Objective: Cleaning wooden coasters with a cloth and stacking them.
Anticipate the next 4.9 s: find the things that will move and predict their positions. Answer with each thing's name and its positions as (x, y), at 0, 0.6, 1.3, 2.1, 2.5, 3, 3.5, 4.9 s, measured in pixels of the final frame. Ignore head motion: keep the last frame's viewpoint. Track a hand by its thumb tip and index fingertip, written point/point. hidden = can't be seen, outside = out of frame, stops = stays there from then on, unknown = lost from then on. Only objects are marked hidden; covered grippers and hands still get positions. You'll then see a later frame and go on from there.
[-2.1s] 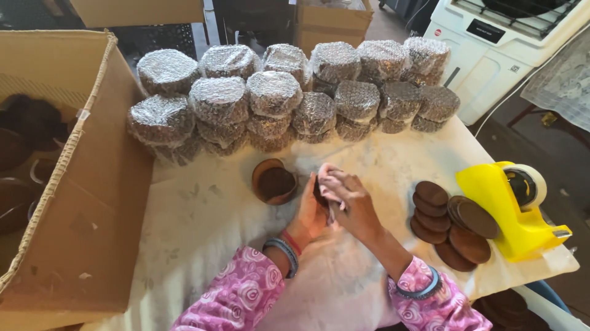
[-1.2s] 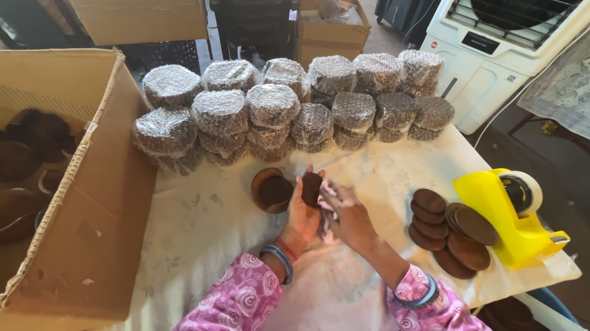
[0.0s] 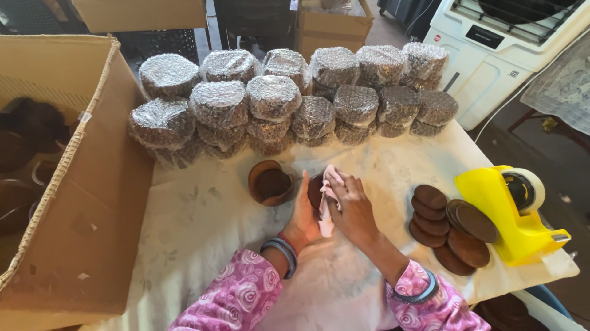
pink cloth: (329, 195) (332, 200) (315, 203) (319, 206) (330, 199) (328, 206) (318, 200) (329, 202)
round wooden coaster: (316, 192) (321, 188) (316, 189) (311, 191) (323, 186) (317, 183) hidden (281, 182)
left hand: (306, 173)/(334, 173) (305, 172)/(329, 178) (300, 172)/(327, 166) (300, 172)/(319, 159) (315, 177)/(332, 183) (297, 176)/(312, 183) (302, 173)/(319, 166) (282, 166)/(284, 151)
right hand: (329, 198)/(328, 174) (334, 191)/(333, 171) (317, 206)/(308, 185) (321, 209)/(315, 183) (331, 186)/(332, 164) (323, 195)/(324, 192) (319, 210)/(311, 186) (330, 188)/(332, 177)

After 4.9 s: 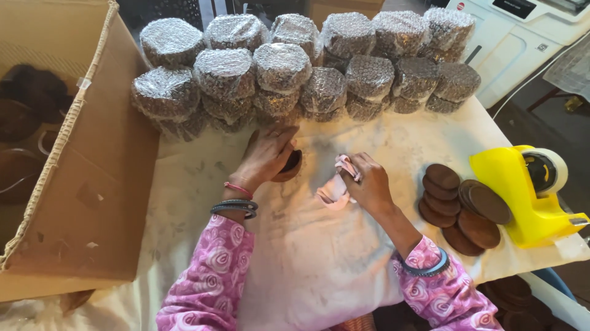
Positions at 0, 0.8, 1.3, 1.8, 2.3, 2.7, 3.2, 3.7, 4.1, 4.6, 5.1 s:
pink cloth: (338, 183) (333, 197) (329, 191) (328, 191) (322, 181) (374, 149) (348, 147) (353, 151) (320, 172) (319, 174) (320, 178)
round wooden coaster: (289, 160) (272, 171) stops
round wooden coaster: (442, 202) (442, 202) (442, 202) (427, 185) (409, 165) (335, 150) (340, 151) (337, 144) (319, 151) (322, 154) (321, 156)
left hand: (291, 143)/(293, 127) (367, 177)/(376, 149) (452, 230)/(456, 195) (432, 210)/(434, 203) (396, 165)/(391, 164) (320, 145)/(330, 148) (332, 155)/(339, 153) (326, 154)/(331, 149) (304, 140)/(326, 136) stops
right hand: (341, 169)/(343, 157) (335, 181)/(334, 166) (333, 189)/(332, 171) (333, 188)/(331, 171) (328, 187)/(331, 171) (379, 142)/(385, 133) (346, 151)/(347, 129) (354, 145)/(357, 128) (323, 179)/(313, 155) (323, 185)/(311, 164) (325, 188)/(310, 170)

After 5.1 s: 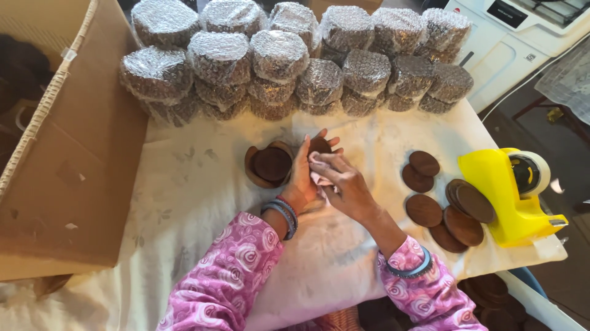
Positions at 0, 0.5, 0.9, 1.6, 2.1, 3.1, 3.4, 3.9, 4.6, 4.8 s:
pink cloth: (320, 172) (320, 167) (333, 164) (347, 156) (351, 155) (353, 158) (355, 151) (324, 148) (346, 154) (349, 156)
round wooden coaster: (319, 150) (321, 146) (325, 147) (332, 150) (333, 149) (334, 143) (327, 147) (331, 152) (336, 158) (333, 145)
left hand: (305, 135)/(324, 129) (303, 135)/(330, 132) (328, 146)/(333, 161) (333, 150)/(334, 146) (333, 154)/(332, 150) (328, 144)/(332, 141) (315, 137)/(334, 140) (314, 135)/(335, 140) (341, 152)/(335, 158) (334, 145)/(337, 148)
right hand: (324, 182)/(311, 163) (325, 178)/(312, 153) (338, 165)/(330, 138) (350, 148)/(354, 125) (351, 150)/(351, 127) (352, 145)/(354, 132) (358, 137)/(373, 119) (325, 172)/(320, 138) (348, 154)/(344, 137) (347, 148)/(348, 137)

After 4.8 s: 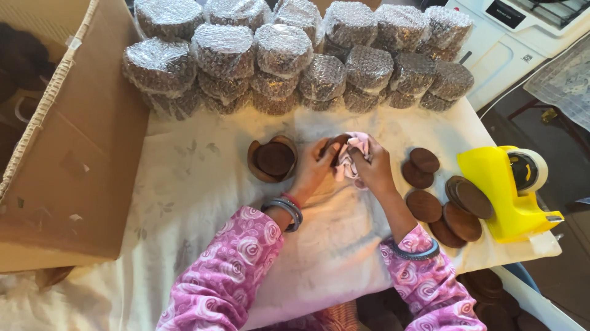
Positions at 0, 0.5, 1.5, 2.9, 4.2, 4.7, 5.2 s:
pink cloth: (353, 156) (363, 149) (355, 160) (361, 151) hidden (333, 165) (336, 165)
round wooden coaster: (337, 145) (349, 141) (340, 139) (346, 148) (273, 159) stops
left hand: (339, 145)/(341, 148) (342, 148)/(339, 132) (324, 129)/(339, 131) (341, 143)/(343, 154) (364, 158)/(367, 147) (437, 181)/(443, 151) (427, 193)/(427, 180)
right hand: (352, 148)/(352, 138) (359, 146)/(362, 132) (348, 149)/(347, 141) (363, 151)/(367, 133) (337, 168)/(337, 157) (335, 172)/(334, 157) (339, 170)/(339, 155)

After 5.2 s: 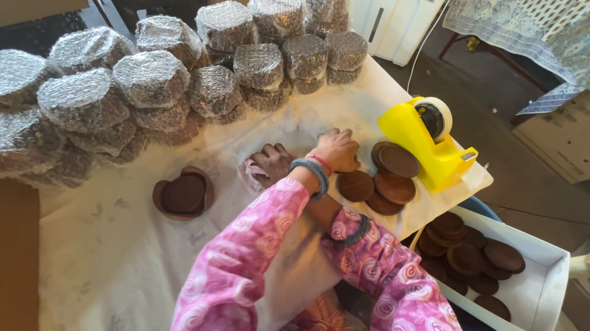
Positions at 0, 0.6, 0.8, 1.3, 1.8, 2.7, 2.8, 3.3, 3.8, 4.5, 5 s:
pink cloth: (252, 172) (250, 171) (248, 160) (242, 159) (246, 160) (267, 165) (273, 155) (271, 154) (247, 162) (220, 170) (237, 171)
round wooden coaster: (355, 186) (366, 164) (298, 146) (251, 168) (248, 170) (234, 153) (242, 151) (248, 135) (237, 155) (239, 163) (240, 170)
left hand: (354, 166)/(352, 153) (365, 191)/(360, 156) (304, 144)/(308, 132) (224, 147)/(258, 154) (224, 146)/(259, 157) (216, 148)/(230, 147) (223, 147)/(230, 145) (240, 146)/(244, 144) (204, 143)/(228, 127) (207, 144)/(235, 128) (214, 143)/(237, 159)
right hand: (256, 177)/(251, 161) (252, 179)/(249, 160) (260, 172)/(250, 154) (256, 166)/(236, 153) (251, 169)/(236, 158) (256, 153)/(256, 157) (262, 147)/(262, 148) (259, 147)/(261, 142) (244, 174)/(228, 155) (233, 184)/(210, 158) (238, 172)/(228, 149)

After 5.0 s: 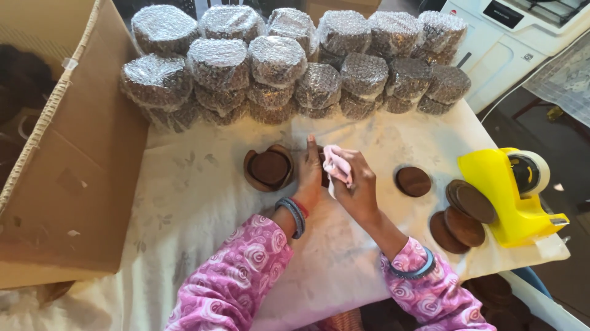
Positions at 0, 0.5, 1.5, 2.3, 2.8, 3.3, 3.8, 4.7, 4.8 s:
pink cloth: (336, 167) (334, 162) (348, 156) (364, 152) (343, 156) (328, 161) (326, 164) (327, 170) (332, 166)
round wooden coaster: (324, 167) (328, 167) (336, 167) (342, 150) (326, 149) (325, 147) (324, 146) (324, 148) (332, 143)
left hand: (312, 137)/(325, 157) (317, 137)/(340, 138) (337, 145)/(333, 159) (335, 144)/(335, 139) (314, 136)/(332, 144) (313, 136)/(337, 138) (308, 134)/(331, 131) (317, 130)/(338, 138) (319, 133)/(337, 133)
right hand: (336, 169)/(336, 145) (331, 169)/(329, 144) (343, 152)/(346, 141) (361, 150)/(362, 141) (341, 163)/(345, 147) (331, 168)/(332, 141) (329, 171)/(325, 143) (329, 172)/(324, 151) (332, 170)/(327, 149)

